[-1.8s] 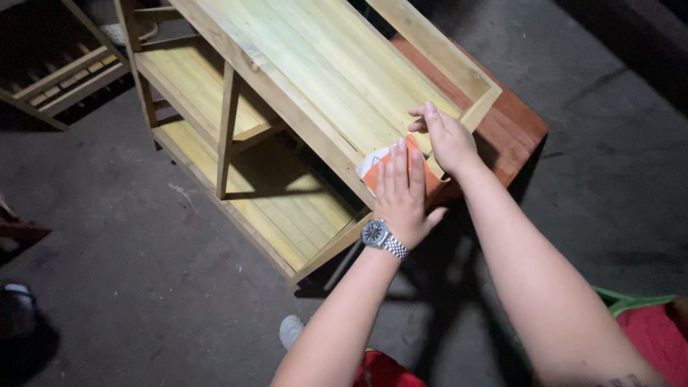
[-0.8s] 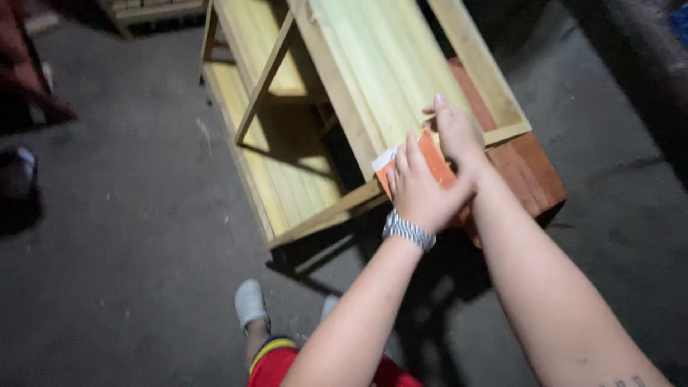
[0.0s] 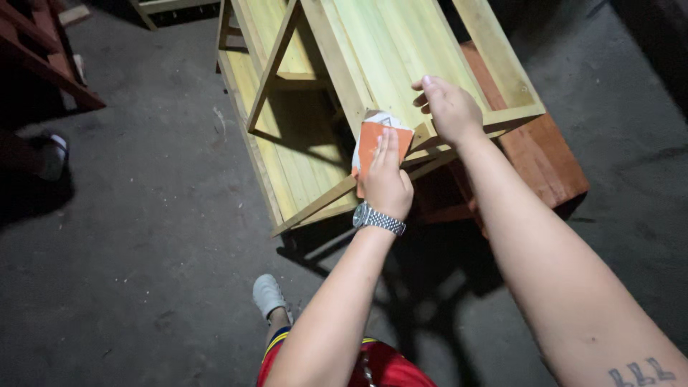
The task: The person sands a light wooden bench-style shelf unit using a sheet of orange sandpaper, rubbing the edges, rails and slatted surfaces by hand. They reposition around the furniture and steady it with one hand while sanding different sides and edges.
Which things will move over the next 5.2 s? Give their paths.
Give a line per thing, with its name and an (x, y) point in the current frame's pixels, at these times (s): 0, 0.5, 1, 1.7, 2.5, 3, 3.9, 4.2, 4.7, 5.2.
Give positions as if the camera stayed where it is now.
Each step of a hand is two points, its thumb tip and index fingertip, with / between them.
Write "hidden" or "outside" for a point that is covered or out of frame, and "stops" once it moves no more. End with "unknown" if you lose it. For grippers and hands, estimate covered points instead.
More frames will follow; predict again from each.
orange sandpaper sheet: (381, 148) (410, 141) (421, 133) (402, 153) (391, 156) (383, 154) (354, 170) (372, 162) (349, 181) (361, 171)
left hand: (402, 164)/(399, 122) (417, 170)/(416, 127) (432, 169)/(439, 127) (415, 181)/(415, 134) (405, 192)/(413, 144) (392, 182)/(397, 134) (372, 182)/(359, 148) (392, 193)/(386, 154) (365, 192)/(355, 160) (385, 192)/(365, 159)
right hand: (429, 81)/(418, 90) (428, 77)/(418, 86) (429, 73)/(417, 86) (428, 76)/(416, 88) (427, 79)/(416, 91) (429, 77)/(416, 89) (405, 103)/(403, 101) (399, 101)/(399, 97) stops

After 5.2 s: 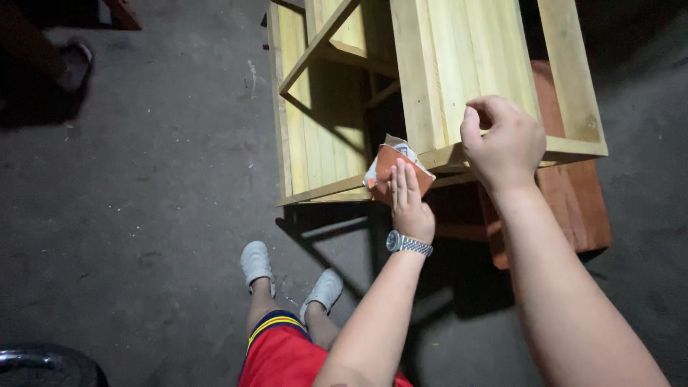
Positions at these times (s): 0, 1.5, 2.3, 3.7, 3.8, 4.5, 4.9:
orange sandpaper sheet: (398, 171) (384, 175) (365, 185) (380, 189) (364, 189) (391, 195) (380, 201)
left hand: (416, 198)/(406, 159) (403, 193)/(388, 161) (384, 191)/(383, 160) (395, 212)/(376, 169) (382, 211)/(360, 170) (400, 225)/(386, 180) (385, 231)/(373, 185)
right hand: (471, 109)/(472, 106) (476, 135)/(470, 137) (449, 138)/(454, 126) (447, 137)/(453, 126) (451, 137)/(456, 127) (424, 143)/(457, 130) (433, 148)/(465, 139)

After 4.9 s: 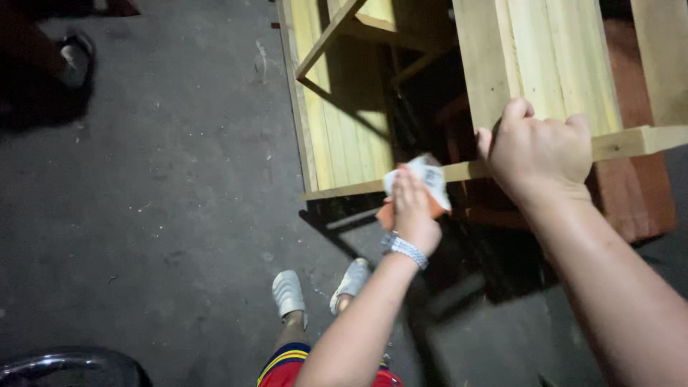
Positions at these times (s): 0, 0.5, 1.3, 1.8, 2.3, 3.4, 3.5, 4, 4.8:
orange sandpaper sheet: (415, 191) (413, 188) (407, 200) (400, 201) (399, 206) (338, 196) (339, 195) (382, 195) (386, 204)
left hand: (421, 223)/(407, 174) (415, 222)/(405, 173) (414, 232)/(404, 184) (403, 230)/(387, 185) (408, 226)/(378, 189) (328, 195)/(329, 186) (329, 201)/(330, 183) (389, 218)/(387, 182) (395, 234)/(387, 194)
right hand: (487, 134)/(528, 122) (494, 132)/(532, 127) (448, 186)/(449, 187) stops

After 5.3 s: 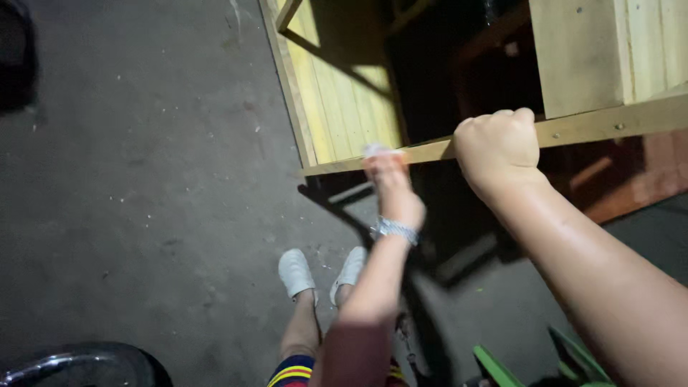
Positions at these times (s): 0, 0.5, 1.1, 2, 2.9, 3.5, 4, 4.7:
orange sandpaper sheet: (385, 163) (381, 154) (384, 150) (387, 145) (409, 146) (414, 143) (411, 147) (368, 157)
left hand: (405, 193)/(381, 154) (402, 181)/(376, 144) (413, 165)/(380, 136) (409, 160)/(393, 130) (426, 180)/(414, 129) (436, 176)/(433, 126) (429, 170)/(432, 121) (390, 172)/(361, 135)
right hand: (475, 139)/(477, 145) (475, 133)/(477, 136) (469, 128)/(470, 132) (463, 129)/(464, 132) (463, 130)/(466, 132) (467, 132)/(471, 136) (465, 129)/(469, 134) (458, 134)/(458, 128)

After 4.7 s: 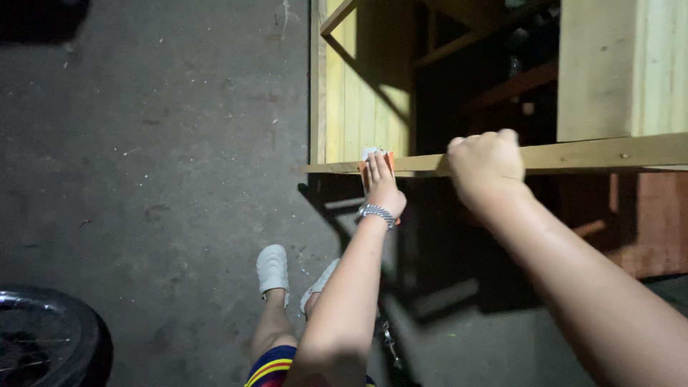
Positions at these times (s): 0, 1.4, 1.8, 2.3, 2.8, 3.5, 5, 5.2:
orange sandpaper sheet: (377, 172) (359, 185) (360, 159) (357, 178) (355, 189) (306, 173) (362, 182) (381, 191)
left hand: (395, 191)/(377, 150) (334, 166)/(323, 137) (329, 166)/(325, 150) (332, 171)/(324, 167) (327, 169)/(323, 184) (300, 176)/(297, 167) (377, 194)/(354, 163) (390, 212)/(369, 172)
right hand: (469, 165)/(470, 159) (369, 157)/(371, 156) (378, 133)/(384, 140) (367, 168)/(375, 172) (366, 177)/(372, 176) (412, 173)/(416, 155) (422, 178)/(422, 176) (422, 176)/(424, 172)

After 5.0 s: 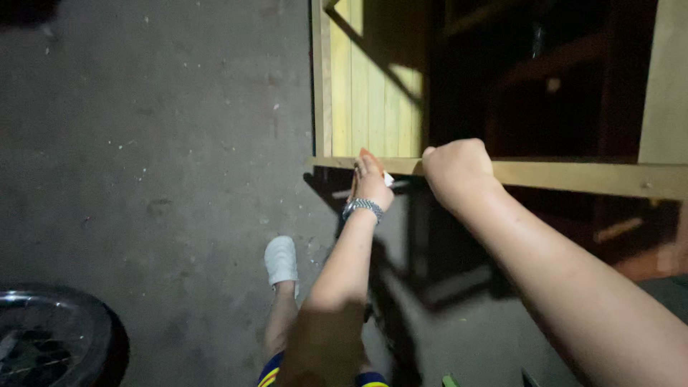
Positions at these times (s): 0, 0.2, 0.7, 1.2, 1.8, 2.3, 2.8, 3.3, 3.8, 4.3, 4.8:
orange sandpaper sheet: (372, 172) (393, 183) (379, 174) (355, 185) (367, 177) (383, 179) (375, 181) (337, 169) (355, 176) (348, 186) (338, 168)
left hand: (388, 185)/(363, 151) (402, 205)/(379, 162) (386, 193)/(365, 155) (357, 196)/(355, 159) (382, 183)/(385, 156) (396, 201)/(391, 165) (387, 198)/(381, 165) (330, 170)/(329, 146) (378, 194)/(360, 160) (344, 176)/(331, 164) (337, 176)/(333, 163)
right hand: (440, 173)/(440, 170) (441, 171)/(442, 166) (444, 173)/(443, 166) (444, 175)/(442, 168) (444, 171)/(445, 167) (441, 171)/(441, 167) (429, 176)/(430, 165) stops

